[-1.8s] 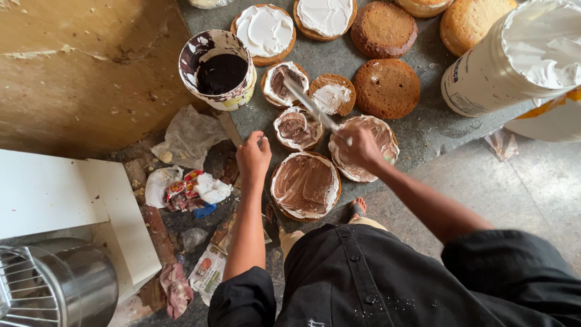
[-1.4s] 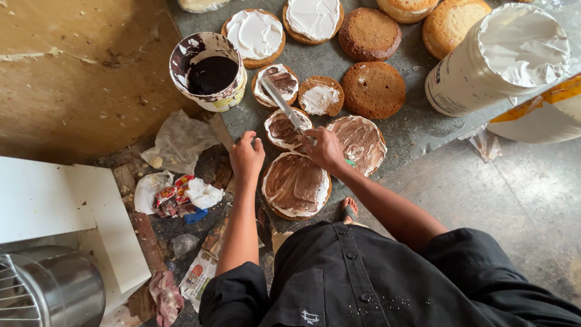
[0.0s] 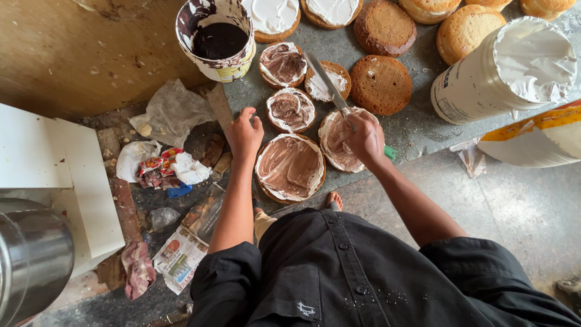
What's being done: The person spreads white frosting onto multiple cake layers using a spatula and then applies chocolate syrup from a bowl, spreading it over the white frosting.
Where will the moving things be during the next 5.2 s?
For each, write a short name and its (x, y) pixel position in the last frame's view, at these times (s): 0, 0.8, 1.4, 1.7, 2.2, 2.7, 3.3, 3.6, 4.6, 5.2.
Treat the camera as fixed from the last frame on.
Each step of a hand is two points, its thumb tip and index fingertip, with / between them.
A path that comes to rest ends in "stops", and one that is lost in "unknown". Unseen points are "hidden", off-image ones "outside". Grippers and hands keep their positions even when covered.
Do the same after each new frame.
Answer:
metal icing spatula: (332, 89) (311, 84) (303, 92) (342, 93) (365, 127) (349, 115) (245, 126) (226, 147) (278, 44) (282, 28)
small tub of chocolate syrup: (217, 38) (217, 38) (217, 38) (217, 38) (217, 38) (227, 45) (205, 103) (187, 113) (182, 27) (149, 35)
left hand: (255, 116)/(253, 109) (255, 118)/(255, 111) (256, 115)/(255, 109) (256, 115)/(254, 108) (232, 82)/(229, 88) (228, 67)/(218, 73) (192, 134)/(175, 117) (174, 146)/(157, 129) (162, 51)/(150, 42) (127, 53)/(118, 44)
right hand: (345, 122)/(343, 122) (331, 112)/(325, 110) (323, 117)/(320, 116) (354, 126)/(354, 123) (370, 149)/(368, 149) (365, 142)/(359, 137) (270, 136)/(266, 128) (244, 147)/(241, 146) (279, 83)/(285, 74) (283, 54)/(281, 53)

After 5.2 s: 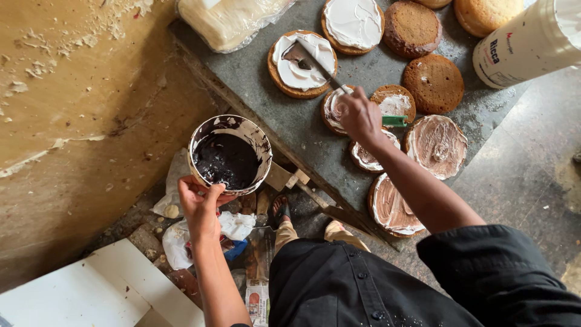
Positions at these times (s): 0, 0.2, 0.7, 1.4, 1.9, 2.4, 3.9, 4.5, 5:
metal icing spatula: (330, 79) (316, 92) (340, 112) (325, 107) (302, 117) (304, 103) (317, 87) (295, 101) (301, 118)
small tub of chocolate syrup: (230, 155) (232, 152) (247, 143) (243, 144) (237, 142) (237, 147) (220, 168) (229, 170) (232, 172)
left hand: (220, 185)/(202, 179) (221, 182)/(204, 177) (232, 171)/(215, 164) (228, 173)/(212, 164) (224, 174)/(208, 166) (222, 178)/(207, 170) (207, 200)/(190, 192) (214, 200)/(198, 192) (216, 201)/(201, 193)
right hand: (343, 104)/(337, 102) (336, 118)/(334, 114) (351, 140)/(349, 138) (333, 139)/(328, 132) (315, 155)/(314, 147) (317, 128)/(315, 124) (323, 116)/(317, 119) (307, 127)/(304, 123) (309, 151)/(307, 146)

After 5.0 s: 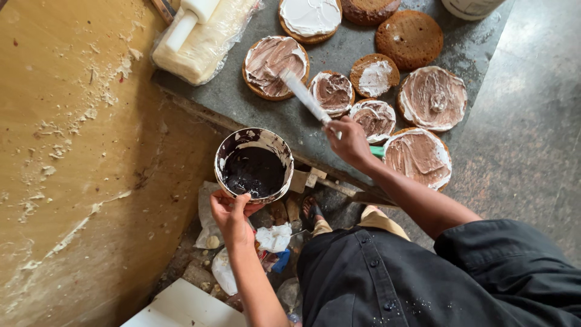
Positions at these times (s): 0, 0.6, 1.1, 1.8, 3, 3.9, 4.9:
metal icing spatula: (311, 104) (309, 93) (291, 106) (452, 89) (494, 126) (457, 131) (432, 145)
small tub of chocolate syrup: (254, 166) (258, 169) (254, 169) (302, 144) (336, 128) (294, 136) (300, 132)
left hand: (245, 195)/(231, 190) (249, 197)/(235, 194) (248, 195)/(233, 192) (297, 173)/(277, 166) (335, 149)/(314, 153) (302, 162)/(295, 163) (301, 158)/(303, 162)
right hand: (326, 134)/(324, 130) (327, 117)/(323, 115) (305, 122)/(303, 121) (465, 120)/(459, 122) (508, 147)/(497, 138) (486, 160)/(478, 158) (460, 168)/(454, 171)

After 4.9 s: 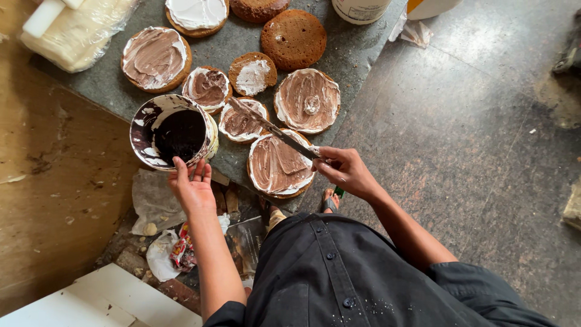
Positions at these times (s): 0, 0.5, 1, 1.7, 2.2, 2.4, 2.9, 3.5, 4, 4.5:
metal icing spatula: (292, 143) (298, 138) (237, 127) (273, 124) (299, 128) (304, 135) (307, 94) (255, 62) (245, 78) (247, 119)
small tub of chocolate syrup: (174, 133) (174, 134) (151, 134) (151, 134) (151, 134) (151, 134) (151, 134) (151, 134) (185, 167) (216, 165)
left hand: (174, 159)/(183, 162) (167, 160)/(178, 161) (156, 169)/(176, 169) (167, 156)/(185, 162) (185, 167)/(187, 168) (197, 158)/(199, 160) (295, 129)/(295, 126) (161, 153)/(167, 169) (180, 194)/(173, 205) (206, 192)/(194, 203)
right hand: (317, 164)/(315, 166) (315, 156)/(309, 157) (254, 149)/(254, 151) (283, 132)/(276, 127) (308, 139)/(299, 136) (314, 144)/(305, 142) (319, 117)/(316, 94) (278, 76)/(266, 63) (288, 73)/(271, 65) (263, 117)/(252, 109)

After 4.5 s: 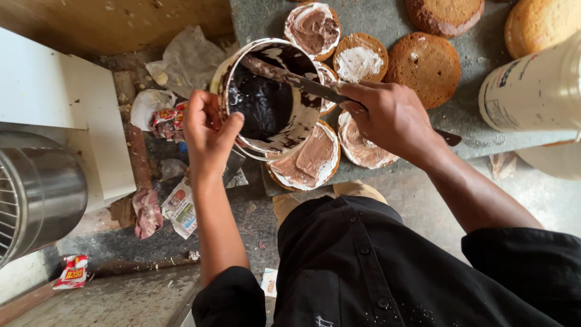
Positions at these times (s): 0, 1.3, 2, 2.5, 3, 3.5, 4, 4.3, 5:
metal icing spatula: (330, 94) (349, 108) outside outside outside outside outside outside outside
small tub of chocolate syrup: (267, 99) (280, 99) (219, 39) (214, 5) outside stops
left hand: (238, 113)/(220, 112) (242, 112)/(223, 104) (197, 52)/(180, 55) (205, 29)/(190, 34) (215, 32)/(215, 41) (266, 83)/(260, 73) (257, 88)/(259, 88) (253, 88)/(263, 83) (262, 83)/(262, 83)
right hand: (345, 106)/(343, 89) (386, 128)/(383, 134) (410, 20)/outside (395, 30)/(399, 5) (397, 12)/(394, 16) (402, 15)/outside (403, 17)/(405, 10) (404, 26)/(401, 25) (413, 33)/(416, 27)

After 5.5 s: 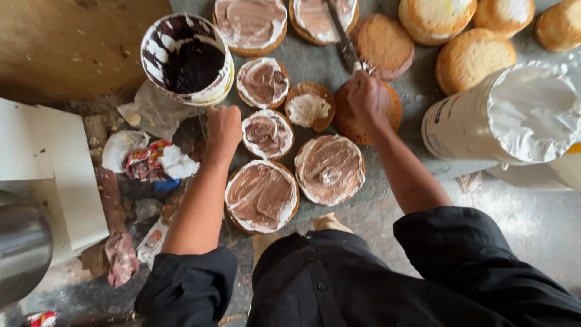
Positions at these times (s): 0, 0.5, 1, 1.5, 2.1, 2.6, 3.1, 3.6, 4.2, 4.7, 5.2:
metal icing spatula: (347, 44) (355, 58) (355, 49) (337, 48) (347, 36) (346, 23) (327, 26) (322, 40) (353, 59) (324, 53) (347, 56)
right hand: (356, 80)/(352, 81) (355, 84)/(356, 81) (357, 77)/(356, 77) (348, 73)/(347, 76) (357, 60)/(353, 63) (351, 56)/(349, 59) (335, 59)/(333, 57) (336, 75)/(333, 75) (357, 95)/(355, 99) (339, 86)/(337, 85) (360, 84)/(360, 83)

